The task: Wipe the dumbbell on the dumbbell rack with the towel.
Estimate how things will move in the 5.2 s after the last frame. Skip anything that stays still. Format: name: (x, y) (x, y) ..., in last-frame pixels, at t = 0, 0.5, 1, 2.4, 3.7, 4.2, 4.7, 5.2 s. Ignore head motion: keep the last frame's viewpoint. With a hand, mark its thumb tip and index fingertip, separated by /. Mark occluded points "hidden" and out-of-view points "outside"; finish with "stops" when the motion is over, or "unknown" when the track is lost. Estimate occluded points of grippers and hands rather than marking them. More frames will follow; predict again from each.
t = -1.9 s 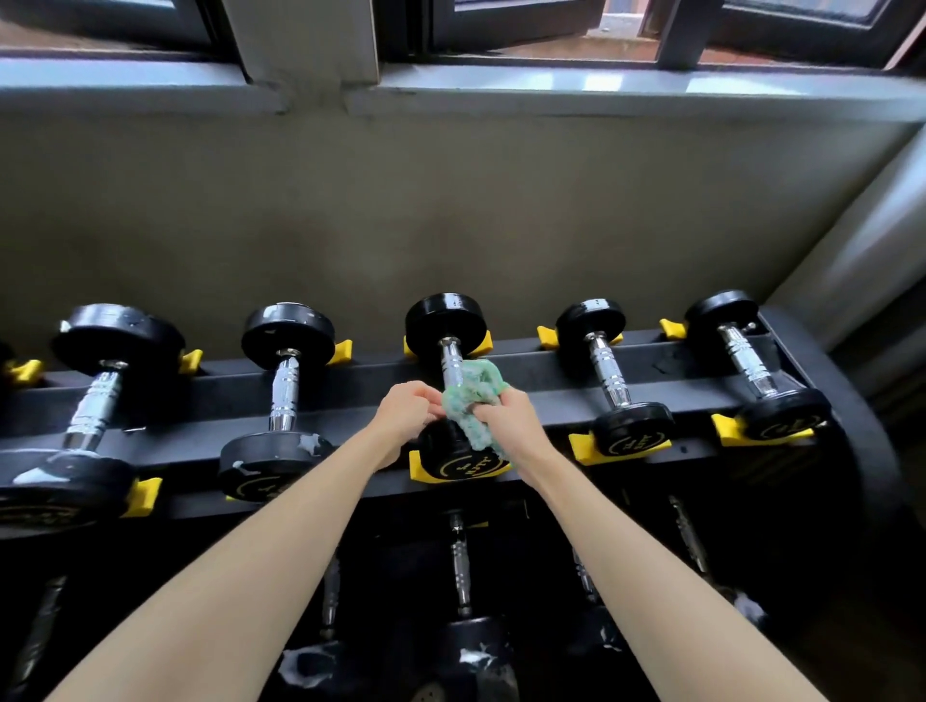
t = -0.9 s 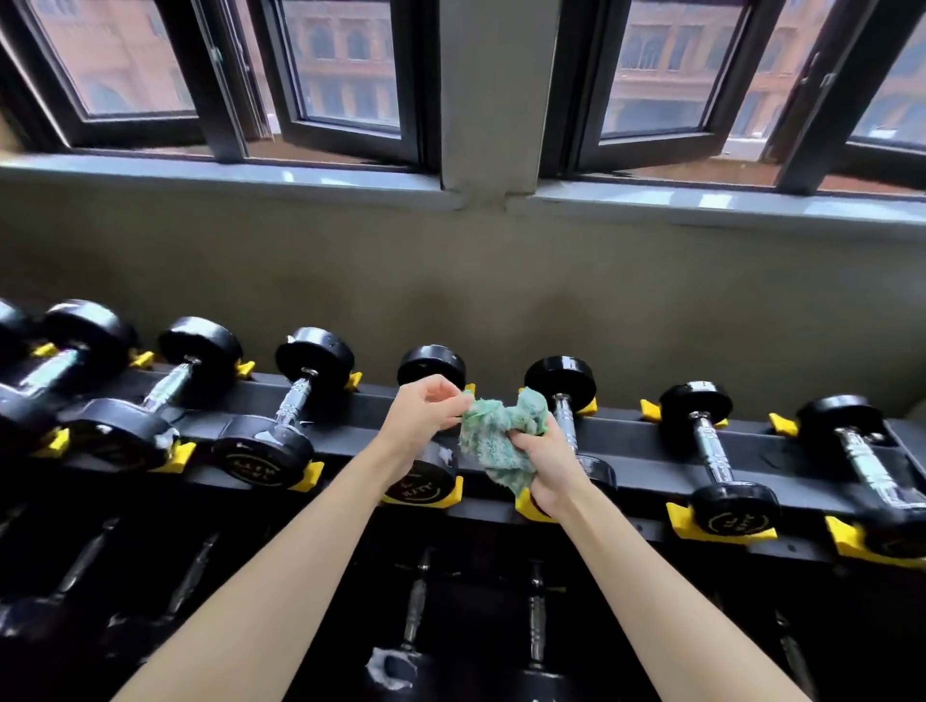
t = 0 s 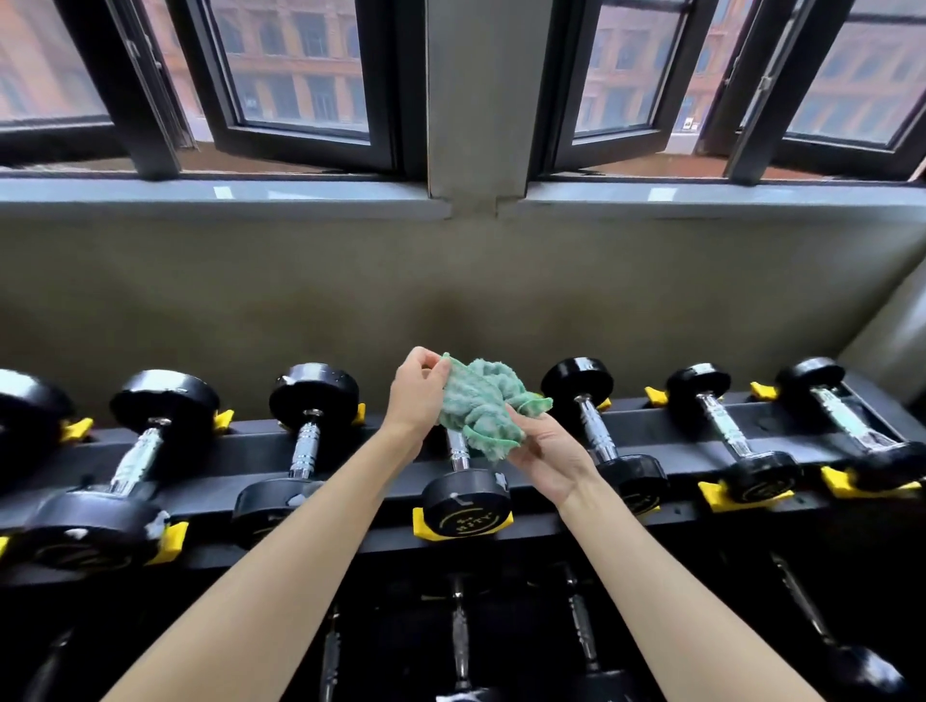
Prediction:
green towel: (486, 402) (533, 424) (532, 501) (442, 479) (526, 500) (544, 469) (540, 439) (518, 410)
left hand: (444, 356)/(448, 370) (504, 409)/(485, 417) (440, 522)/(443, 486) (404, 521)/(425, 481) (498, 456)/(499, 462) (526, 459)/(539, 455) (519, 466)/(530, 483) (494, 400)/(503, 397)
right hand: (500, 407)/(488, 392) (536, 413)/(525, 403) (538, 497)/(525, 498) (459, 487)/(455, 502) (526, 498)/(505, 484) (537, 463)/(522, 462) (535, 432)/(519, 427) (514, 404)/(508, 397)

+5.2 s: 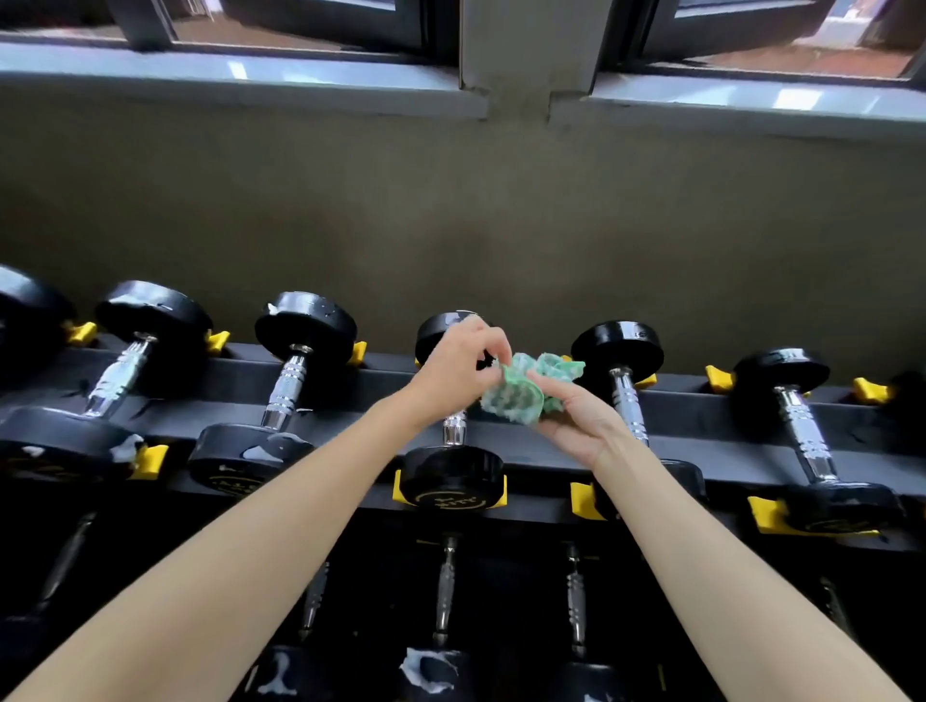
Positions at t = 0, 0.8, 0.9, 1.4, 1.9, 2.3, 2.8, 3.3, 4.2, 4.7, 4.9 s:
green towel: (524, 386) (502, 349) (497, 351) (482, 378) (480, 411) (480, 426) (488, 376) (497, 363) (506, 359) (499, 354) (496, 361)
left hand: (496, 369)/(506, 369) (428, 340)/(441, 345) (420, 345)/(435, 347) (422, 366)/(442, 364) (406, 411)/(433, 419) (408, 415)/(427, 431) (435, 340)/(436, 346) (456, 317)/(454, 314) (471, 354)/(469, 338) (466, 377)/(468, 362) (443, 368)/(446, 359)
right hand: (521, 377)/(515, 367) (502, 360)/(519, 336) (496, 359)/(512, 339) (486, 390)/(498, 373) (484, 419)/(492, 409) (495, 430)/(496, 421) (522, 388)/(503, 391) (523, 378)/(516, 380) (501, 367)/(501, 351) (487, 356)/(492, 342) (492, 359)/(504, 345)

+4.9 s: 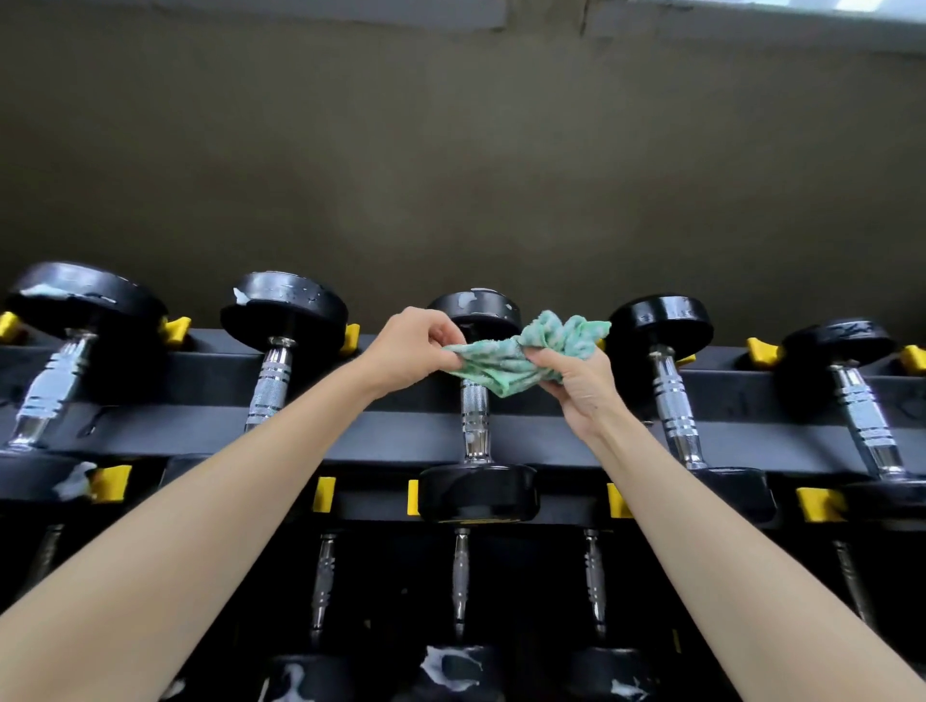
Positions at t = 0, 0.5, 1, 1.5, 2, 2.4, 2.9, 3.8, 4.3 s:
green towel: (527, 355) (524, 356) (505, 377) (514, 425) (530, 442) (546, 456) (540, 491) (607, 443) (601, 378)
left hand: (461, 365)/(465, 354) (428, 345)/(438, 345) (413, 396)/(427, 400) (422, 430)/(447, 436) (430, 438)/(454, 450) (430, 440)/(449, 461) (438, 478)/(460, 476) (579, 412)/(585, 421) (516, 377)/(544, 387)
right hand: (521, 352)/(535, 334) (522, 365)/(542, 342) (506, 391)/(523, 370) (514, 435)/(542, 422) (542, 452)/(546, 428) (565, 465)/(564, 444) (564, 507)/(565, 482) (587, 436)/(580, 423) (594, 369)/(596, 362)

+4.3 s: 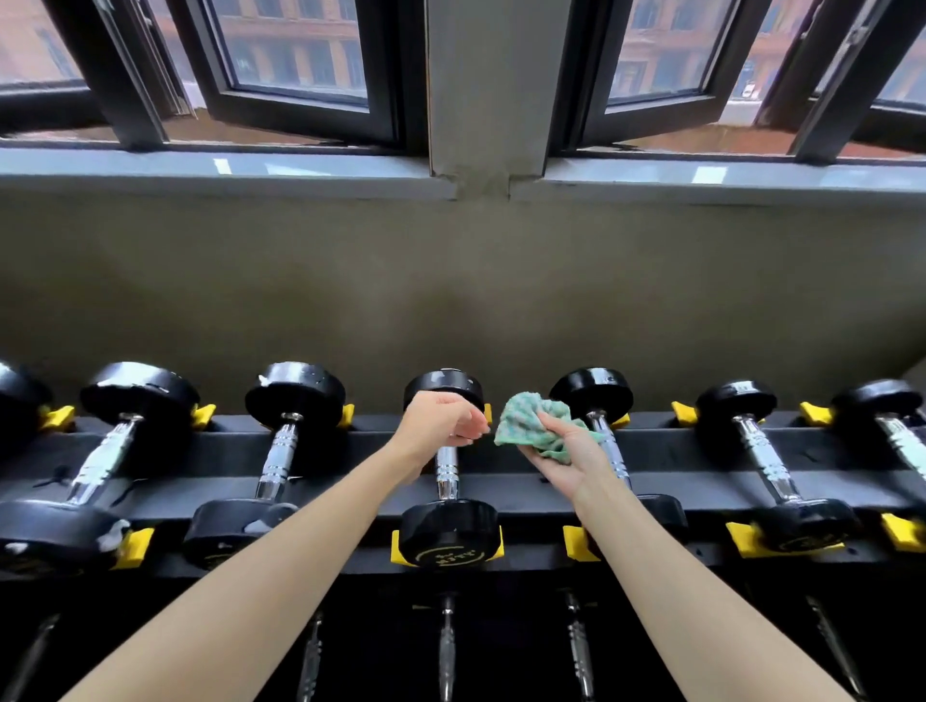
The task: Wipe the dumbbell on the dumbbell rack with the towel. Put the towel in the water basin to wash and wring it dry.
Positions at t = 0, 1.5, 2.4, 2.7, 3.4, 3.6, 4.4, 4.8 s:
green towel: (535, 426) (474, 349) (436, 375) (440, 402) (527, 401) (619, 405) hidden hidden
left hand: (466, 422)/(485, 426) (464, 435)/(435, 437) (421, 460)/(428, 442) (407, 460)/(413, 439) (462, 388)/(471, 384) (585, 362)/(591, 382) unknown
right hand: (528, 418)/(531, 414) (468, 366)/(483, 346) (446, 393)/(435, 368) (456, 421)/(446, 393) (534, 405)/(534, 397) (634, 406)/(623, 390) unknown

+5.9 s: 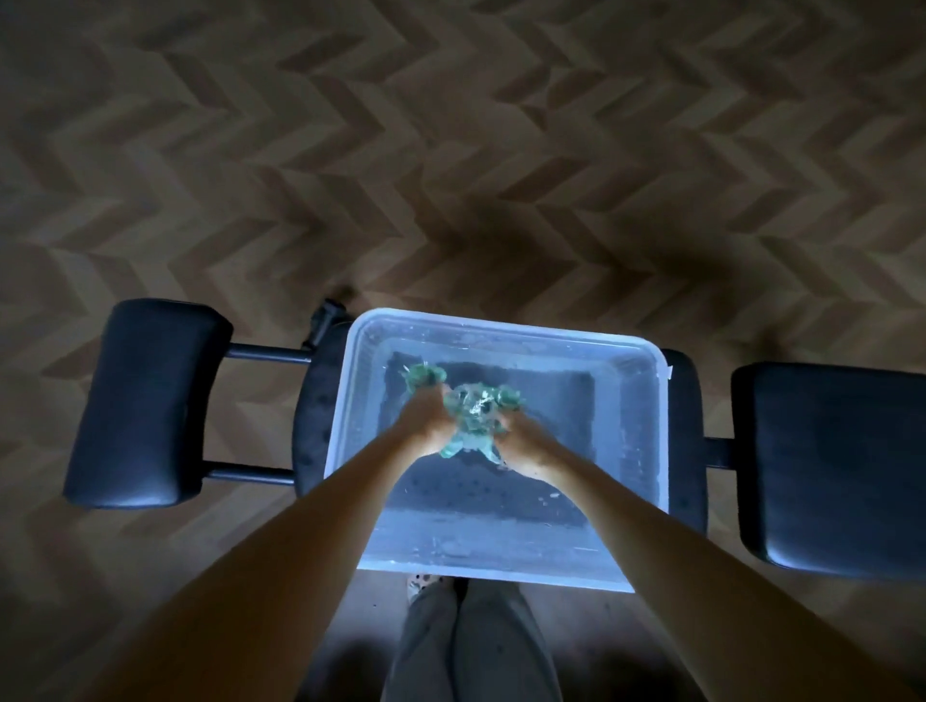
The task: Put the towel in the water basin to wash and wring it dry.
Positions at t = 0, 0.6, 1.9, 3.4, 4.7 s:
green towel: (472, 412) (494, 420) (498, 444) (492, 437) (494, 479)
left hand: (449, 420)/(441, 395) (463, 423)/(464, 412) (452, 414)/(444, 412) (468, 431)/(475, 430) (462, 493)/(471, 454)
right hand: (501, 432)/(487, 426) (505, 437)/(489, 413) (536, 419)/(549, 435) (524, 436)/(514, 430) (526, 484)/(513, 453)

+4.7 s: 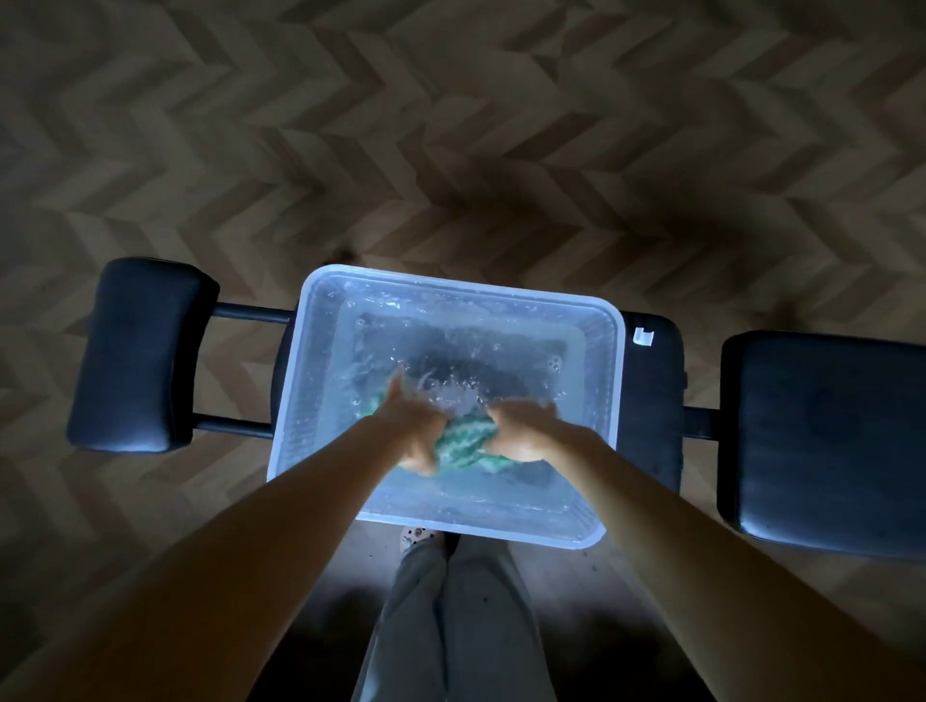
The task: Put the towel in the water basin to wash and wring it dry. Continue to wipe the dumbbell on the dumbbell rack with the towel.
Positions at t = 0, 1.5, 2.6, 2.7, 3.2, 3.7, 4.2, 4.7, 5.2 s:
green towel: (462, 440) (451, 415) hidden hidden (441, 399) (369, 322) hidden hidden hidden
left hand: (426, 452)/(442, 415) (418, 328)/(433, 359) (419, 332)/(425, 366) (419, 334)/(430, 361) (413, 359)/(416, 357) (333, 296)/(332, 265) unknown
right hand: (490, 445)/(483, 415) (445, 340)/(433, 365) (453, 364)/(437, 381) (452, 369)/(444, 382) (447, 356)/(431, 368) (390, 337)/(361, 264) unknown

